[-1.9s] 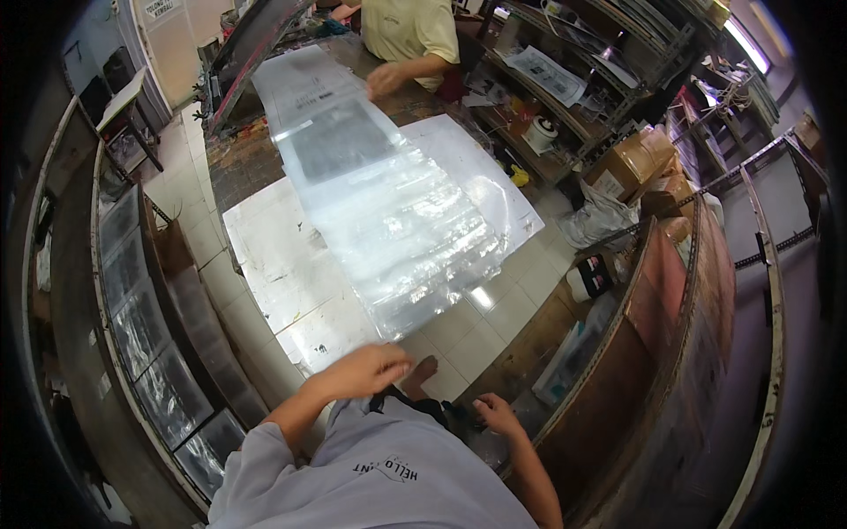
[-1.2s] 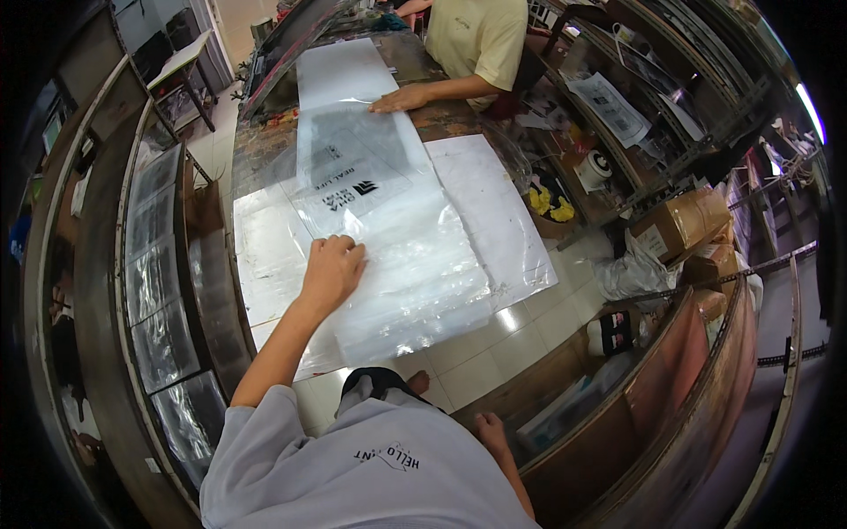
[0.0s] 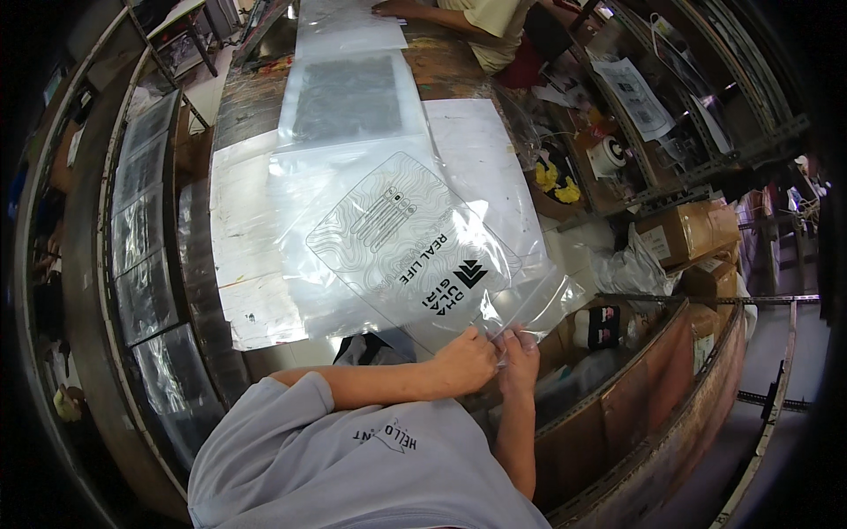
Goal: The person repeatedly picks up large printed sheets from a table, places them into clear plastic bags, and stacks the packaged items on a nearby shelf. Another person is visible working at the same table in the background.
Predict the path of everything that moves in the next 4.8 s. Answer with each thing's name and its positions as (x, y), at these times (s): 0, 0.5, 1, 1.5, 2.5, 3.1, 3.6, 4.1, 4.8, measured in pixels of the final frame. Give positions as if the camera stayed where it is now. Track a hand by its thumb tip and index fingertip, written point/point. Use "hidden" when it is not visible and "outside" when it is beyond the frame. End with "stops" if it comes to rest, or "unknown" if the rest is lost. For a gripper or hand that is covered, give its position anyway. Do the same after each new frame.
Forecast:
clear printed plastic bag: (421, 251) (518, 251) (577, 274) (597, 271) (702, 323) (716, 385) (686, 418) (676, 436) (676, 435)
left hand: (491, 373)/(482, 363) (518, 378)/(514, 368) (534, 359)/(527, 353) (548, 358)/(547, 348) (576, 352)/(579, 348) (582, 324)/(580, 319) (554, 303)/(547, 298) (534, 300)/(523, 297) (536, 304)/(526, 300)
right hand: (509, 332)/(507, 326) (579, 325)/(577, 321) (619, 338)/(618, 334) (632, 324)/(630, 319) (703, 309)/(702, 303) (722, 433)/(725, 429) (692, 471)/(696, 467) (679, 487)/(683, 484) (681, 479)/(682, 481)

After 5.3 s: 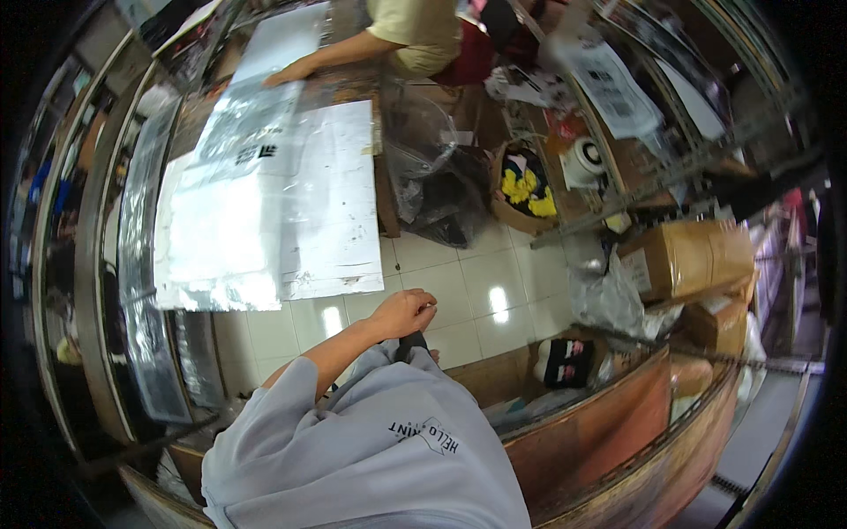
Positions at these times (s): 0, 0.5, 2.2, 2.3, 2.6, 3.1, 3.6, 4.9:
clear printed plastic bag: (251, 139) (275, 136) (403, 188) (404, 188) (459, 195) (590, 258) (707, 384) (665, 449)
left hand: (432, 312)/(433, 305) (312, 216)/(310, 202) (478, 219)/(478, 229) (483, 220)/(483, 229) (537, 220)/(537, 227) (643, 171)/(646, 181) (524, 227)/(521, 231) (502, 278)/(496, 280)
right hand: (660, 521)/(668, 520) (715, 335)/(720, 317) (456, 269)/(464, 264) (460, 268)/(467, 263) (509, 270)/(510, 266) (650, 276)/(653, 274) (733, 440)/(731, 438) (659, 525)/(661, 525)

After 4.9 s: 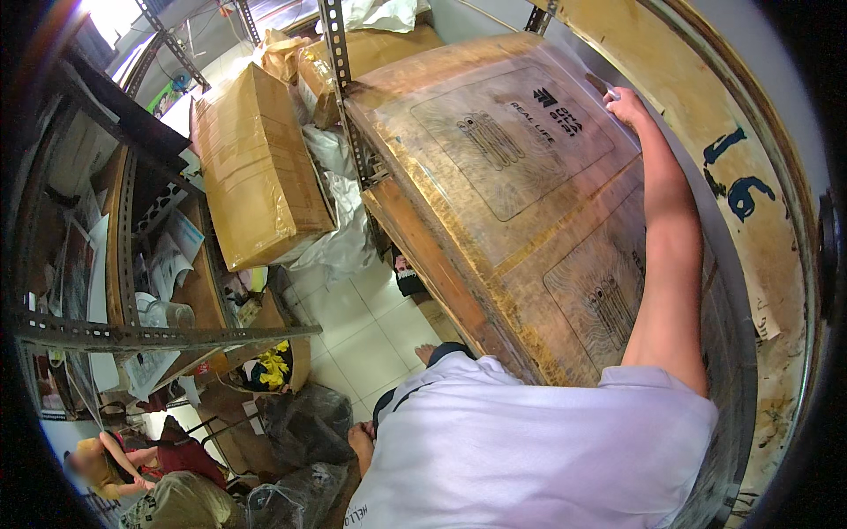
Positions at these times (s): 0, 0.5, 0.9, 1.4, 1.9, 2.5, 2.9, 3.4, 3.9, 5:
clear printed plastic bag: hidden hidden hidden hidden hidden hidden hidden hidden outside (306, 497)
left hand: (360, 415)/(364, 417) (362, 418)/(367, 423) (355, 415)/(360, 412) (328, 519)/(326, 515) outside outside outside outside outside (293, 454)/(294, 452)
right hand: (623, 114)/(622, 108) (622, 91)/(631, 70) (526, 35)/(521, 23) (246, 260)/(234, 255) (407, 405)/(406, 398) (400, 404)/(401, 396) (393, 412)/(393, 401) (409, 384)/(409, 373) (400, 395)/(402, 387) (351, 448)/(344, 434)

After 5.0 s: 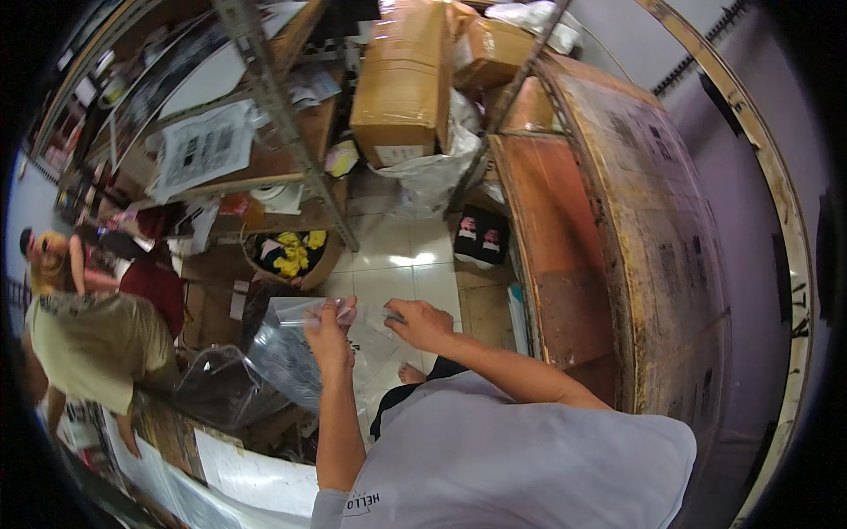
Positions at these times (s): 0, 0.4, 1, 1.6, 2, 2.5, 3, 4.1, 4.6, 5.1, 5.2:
clear printed plastic bag: (318, 350) (412, 258) (540, 183) (562, 184) (554, 182) stops
left hand: (329, 299)/(326, 300) (358, 249)/(362, 240) (387, 427)/(387, 430) (399, 363)/(401, 368) (399, 369)/(401, 375) (394, 369)/(396, 373) (392, 354)/(393, 353) (345, 471)/(319, 474) (344, 474)/(320, 473) (282, 514)/(261, 521) (265, 528)/outside
right hand: (391, 323)/(390, 306) (470, 242)/(469, 239) (612, 205)/(616, 203) (636, 204)/(642, 202) (641, 196)/(651, 196) (637, 216)/(645, 218) (479, 218)/(475, 210) (422, 347)/(426, 344) (428, 367)/(435, 360) stops

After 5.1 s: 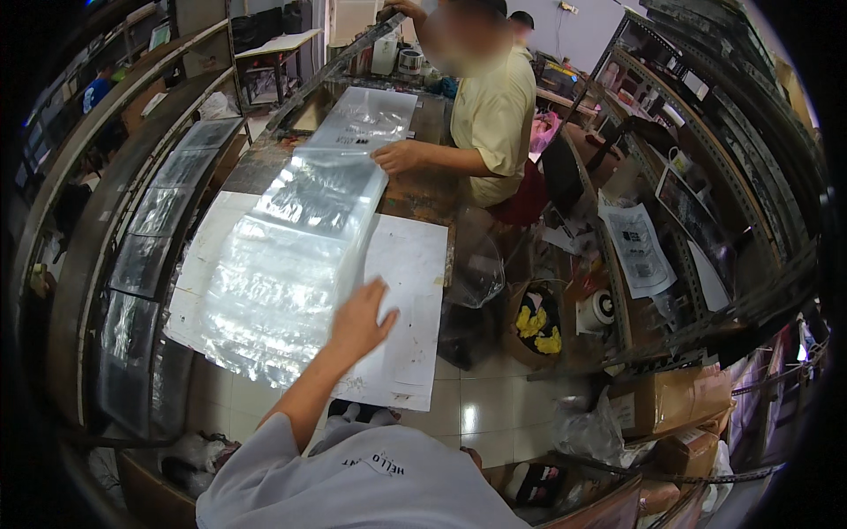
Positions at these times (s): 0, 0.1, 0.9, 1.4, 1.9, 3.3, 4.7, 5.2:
clear printed plastic bag: (351, 139) (351, 139) (584, 353) (610, 473) (550, 519) outside outside outside
left hand: (395, 314)/(384, 284) (372, 284)/(360, 247) (519, 356)/(515, 350) (563, 450)/(560, 448) (482, 436)/(476, 437) (396, 450)/(391, 445) (410, 446)/(419, 438) (340, 372)/(351, 356)
right hand: (460, 448)/(458, 453) (456, 448)/(455, 455) (480, 410)/(505, 396) (524, 479)/(527, 479) outside outside (413, 435)/(418, 424) (425, 460)/(423, 460)

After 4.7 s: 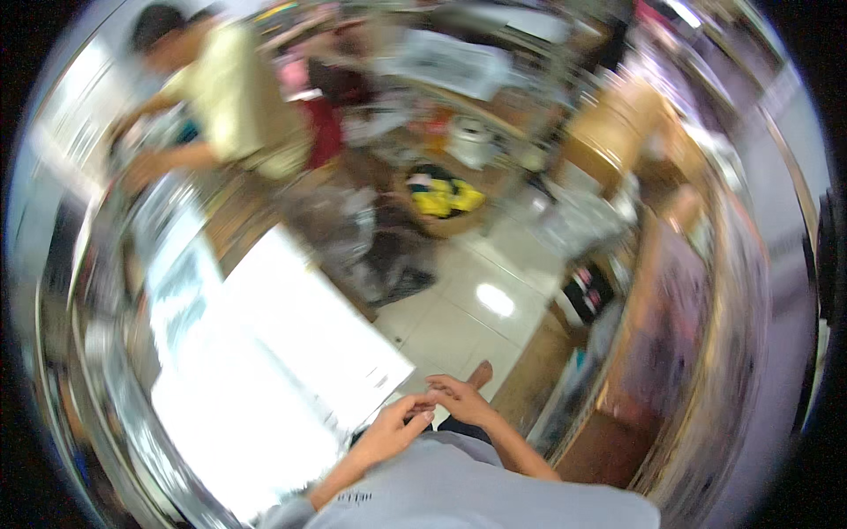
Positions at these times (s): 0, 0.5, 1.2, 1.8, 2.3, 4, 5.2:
clear printed plastic bag: hidden (106, 281) (155, 325) (296, 318) (505, 361) (599, 480) (613, 454)
left hand: (430, 414)/(433, 398) (306, 430)/(302, 408) (214, 349)/(186, 327) (359, 318)/(360, 321) (531, 398)/(535, 378) (391, 478)/(385, 478) (395, 482)/(390, 480)
right hand: (436, 392)/(431, 379) (481, 386)/(481, 386) (477, 408)/(480, 407) (436, 393)/(444, 370) (521, 420)/(542, 408) (650, 498)/(651, 496) (637, 456)/(649, 452)

